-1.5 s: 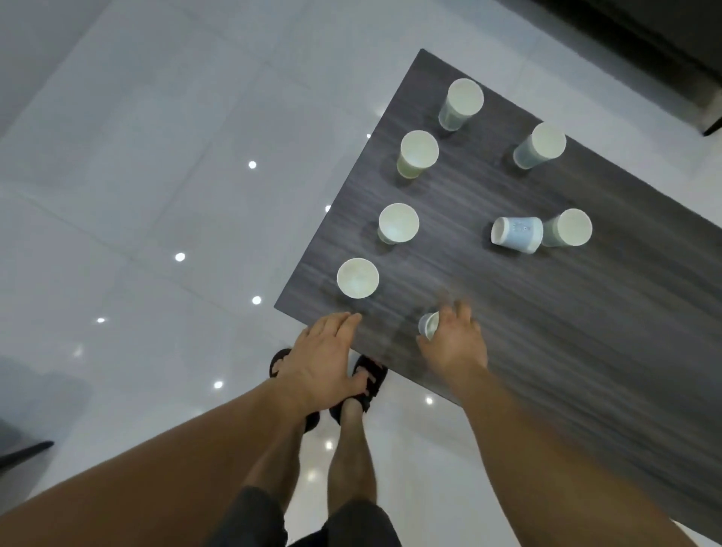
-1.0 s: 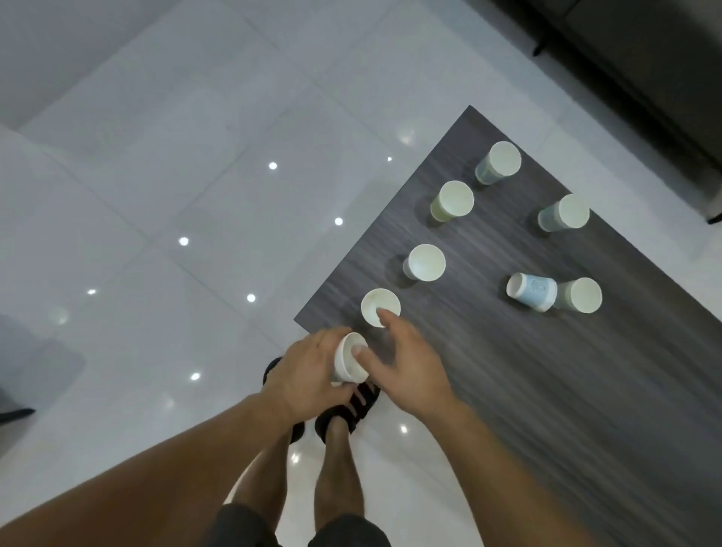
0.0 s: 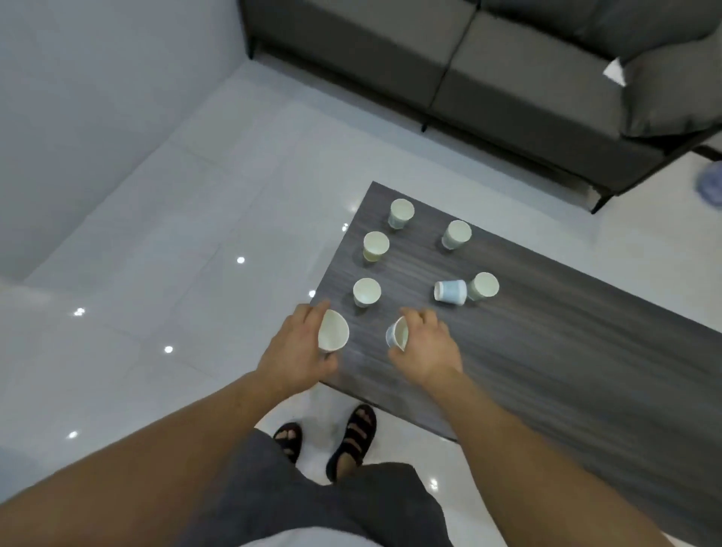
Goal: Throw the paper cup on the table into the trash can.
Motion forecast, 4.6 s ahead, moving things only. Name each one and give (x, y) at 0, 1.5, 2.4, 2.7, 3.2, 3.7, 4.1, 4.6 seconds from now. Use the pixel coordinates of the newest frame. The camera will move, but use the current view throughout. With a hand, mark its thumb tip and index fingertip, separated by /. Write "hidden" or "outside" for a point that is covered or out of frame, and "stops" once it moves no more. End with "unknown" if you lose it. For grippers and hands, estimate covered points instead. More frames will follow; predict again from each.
white paper cup: (332, 332) hidden hidden hidden hidden hidden outside outside
white paper cup: (397, 334) hidden hidden hidden hidden hidden outside outside

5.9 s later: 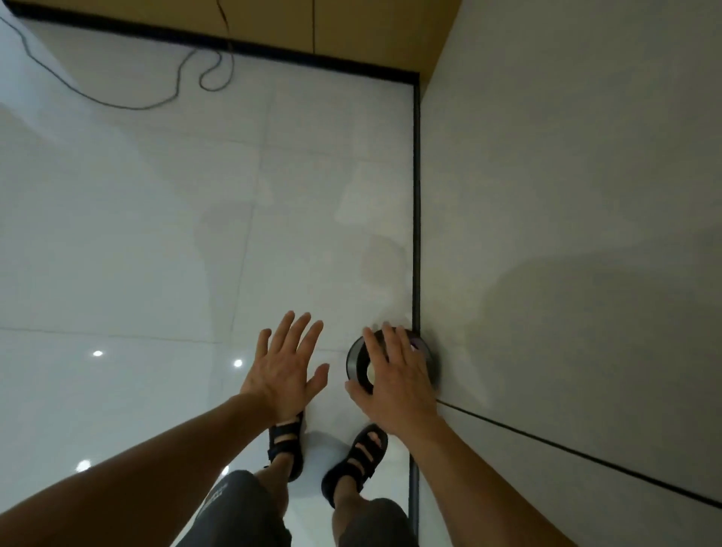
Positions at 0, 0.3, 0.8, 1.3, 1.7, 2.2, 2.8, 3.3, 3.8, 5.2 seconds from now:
left hand: (327, 362)/(316, 318) (187, 445)/(153, 379) outside unknown
right hand: (347, 377)/(369, 324) (263, 442)/(275, 355) outside unknown

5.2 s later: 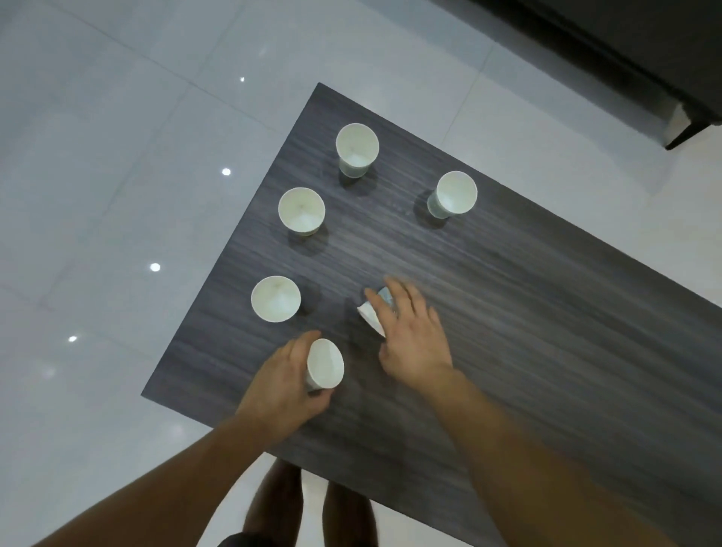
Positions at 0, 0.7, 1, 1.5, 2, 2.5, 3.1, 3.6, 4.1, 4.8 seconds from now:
white paper cup: (324, 364) (327, 362) (349, 391) outside outside hidden hidden hidden outside outside
blue and white paper cup: (377, 310) (402, 341) (447, 402) outside hidden hidden hidden hidden outside outside
left hand: (337, 392)/(320, 330) (339, 404)/(316, 330) (359, 491)/(341, 369) outside unknown
right hand: (387, 341)/(372, 285) (390, 372)/(409, 299) (426, 458)/(467, 363) outside unknown

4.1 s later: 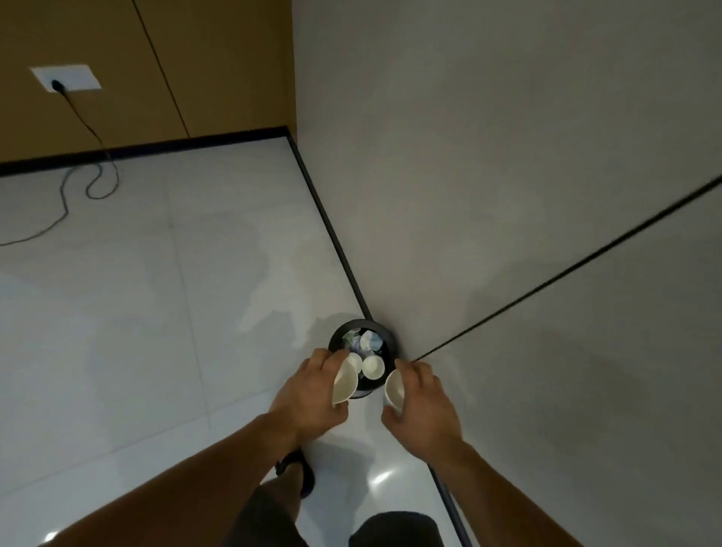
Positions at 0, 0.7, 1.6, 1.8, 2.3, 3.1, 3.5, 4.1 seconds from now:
white paper cup: (344, 382) (357, 355) (350, 346) (350, 346) hidden hidden hidden hidden
blue and white paper cup: (395, 390) (371, 358) (373, 344) (373, 344) hidden hidden hidden hidden
left hand: (350, 405)/(345, 348) (363, 376)/(356, 349) (363, 363)/(356, 335) (349, 345)/(334, 319) (262, 324)/(235, 290) outside unknown
right hand: (383, 404)/(398, 356) (364, 375)/(373, 350) (365, 367)/(376, 331) (357, 353)/(369, 321) (284, 334)/(294, 287) outside unknown

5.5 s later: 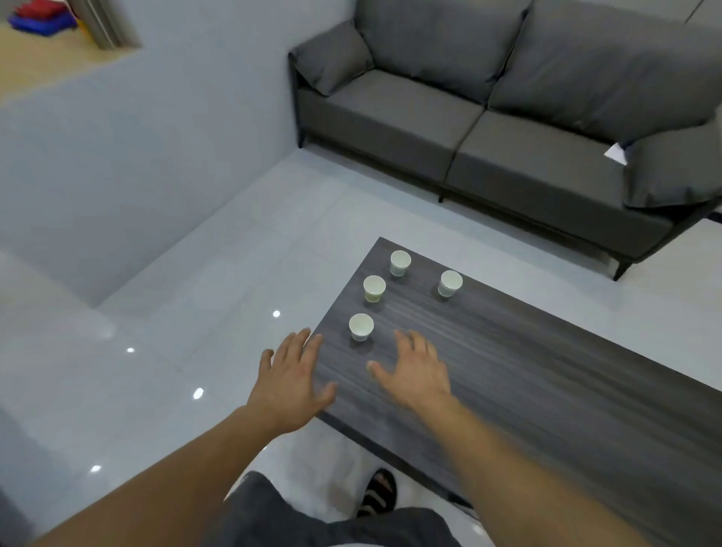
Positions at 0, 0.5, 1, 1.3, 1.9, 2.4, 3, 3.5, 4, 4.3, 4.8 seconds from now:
white paper cup: (361, 328) (361, 328) (355, 326) (342, 304) (318, 300) (325, 275) (379, 379) outside hidden hidden hidden
green and white paper cup: (373, 289) (373, 289) (373, 289) (373, 289) (363, 296) (359, 293) (397, 453) outside hidden hidden hidden
left hand: (335, 378)/(316, 330) (314, 309)/(317, 277) (326, 327)/(334, 298) (337, 317)/(346, 294) (317, 311)/(320, 287) (319, 290)/(332, 259) (363, 388)/(410, 364) outside unknown
right hand: (370, 361)/(400, 328) (347, 322)/(379, 309) (346, 327)/(366, 317) (330, 298)/(351, 293) (359, 299)/(370, 288) (351, 297)/(370, 278) (379, 447)/(428, 446) unknown

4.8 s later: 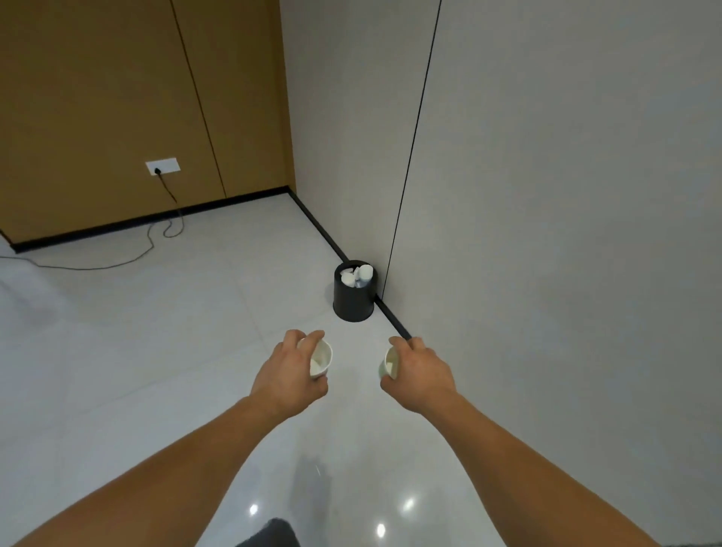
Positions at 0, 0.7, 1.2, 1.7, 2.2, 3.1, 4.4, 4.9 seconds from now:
white paper cup: (320, 359) (353, 208) (344, 192) (345, 243) (351, 271) (336, 238) hidden hidden
green and white paper cup: (389, 363) (385, 226) (374, 202) (363, 244) (364, 269) (342, 234) hidden hidden
left hand: (328, 374)/(320, 329) (358, 224)/(351, 205) (349, 207)/(340, 195) (350, 251)/(343, 242) (353, 279)/(348, 269) (323, 232)/(309, 231) (313, 450)/(280, 509) outside
right hand: (382, 374)/(391, 336) (381, 231)/(386, 216) (371, 205)/(371, 194) (360, 246)/(364, 237) (361, 272)/(362, 263) (336, 238)/(334, 225) (287, 410)/(228, 409) outside

